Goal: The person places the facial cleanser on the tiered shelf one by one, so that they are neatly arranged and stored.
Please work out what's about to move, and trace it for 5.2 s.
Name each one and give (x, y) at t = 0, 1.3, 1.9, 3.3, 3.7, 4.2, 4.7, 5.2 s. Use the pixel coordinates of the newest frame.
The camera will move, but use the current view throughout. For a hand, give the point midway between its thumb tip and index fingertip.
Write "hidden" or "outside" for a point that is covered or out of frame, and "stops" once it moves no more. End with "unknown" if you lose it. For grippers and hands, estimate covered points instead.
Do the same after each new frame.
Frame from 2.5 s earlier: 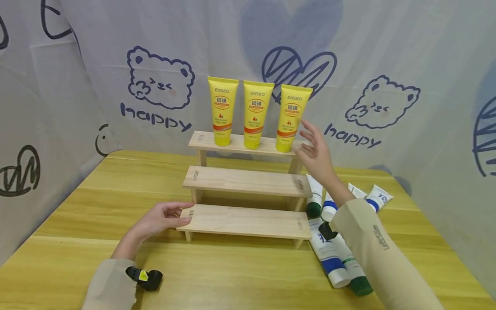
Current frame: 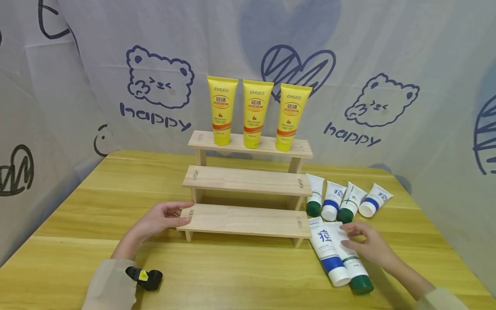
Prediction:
white tube with green cap: (346, 253) (351, 256) (356, 237) (316, 185) (301, 172) (271, 160) (245, 150) (229, 148)
right hand: (334, 231) (342, 240) (344, 216) (319, 172) (304, 165) (274, 155) (246, 146) (229, 144)

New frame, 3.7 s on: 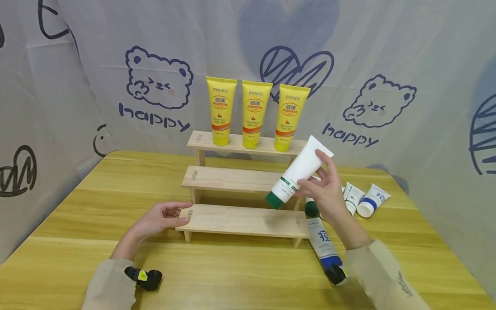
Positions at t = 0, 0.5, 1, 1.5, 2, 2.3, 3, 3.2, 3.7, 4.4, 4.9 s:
white tube with green cap: (299, 172) (270, 160) (244, 151) (228, 148) (217, 147) stops
right hand: (302, 165) (273, 155) (245, 146) (228, 144) (217, 144) (215, 144) (227, 157) (235, 160) (256, 167) (281, 183) (302, 199)

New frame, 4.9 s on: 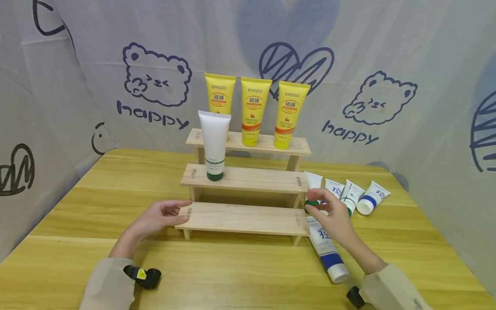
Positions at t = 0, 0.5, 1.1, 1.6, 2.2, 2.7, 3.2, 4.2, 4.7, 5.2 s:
white tube with blue band: (326, 247) (326, 247) (326, 247) (326, 248) (328, 245) (334, 233) (331, 213) (299, 169) (280, 155) (262, 147)
right hand: (302, 197) (314, 213) (315, 232) (314, 234) (321, 231) (325, 217) (325, 200) (300, 164) (279, 152) (260, 147)

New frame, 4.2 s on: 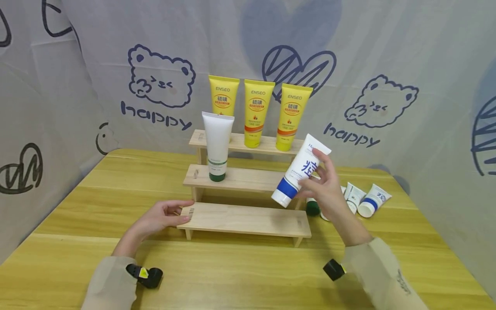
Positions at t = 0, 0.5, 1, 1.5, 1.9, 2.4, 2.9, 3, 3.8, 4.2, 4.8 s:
white tube with blue band: (301, 171) (282, 157) (264, 149) (254, 150) stops
right hand: (301, 165) (281, 153) (262, 148) (252, 149) (254, 156) (259, 165) (265, 176) (268, 178) (296, 195) (308, 203) (335, 206)

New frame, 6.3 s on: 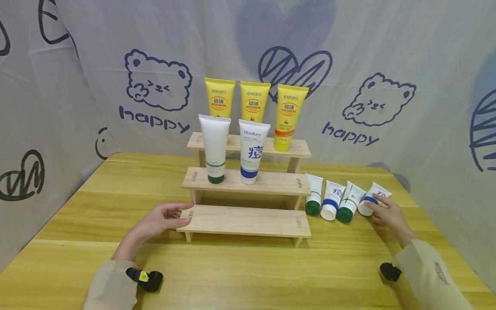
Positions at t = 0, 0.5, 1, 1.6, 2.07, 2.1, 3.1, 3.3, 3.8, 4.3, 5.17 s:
white tube with blue band: (374, 198) (373, 198) (371, 200) (373, 200) (378, 198) (378, 198) (377, 194) (375, 192) (368, 186) (358, 177) (328, 160)
right hand: (361, 195) (362, 196) (366, 201) (369, 200) (374, 200) (374, 200) (366, 190) (364, 188) (358, 182) (349, 175) (318, 164)

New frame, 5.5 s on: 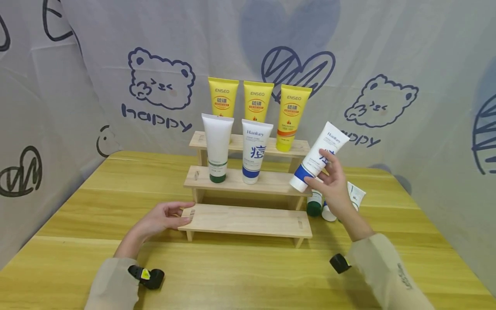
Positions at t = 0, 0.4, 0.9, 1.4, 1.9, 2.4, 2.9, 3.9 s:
white tube with blue band: (319, 157) (305, 155) (293, 155) (289, 156) stops
right hand: (308, 163) (294, 164) (283, 166) (279, 167) (281, 177) (299, 181) (322, 184) (342, 190)

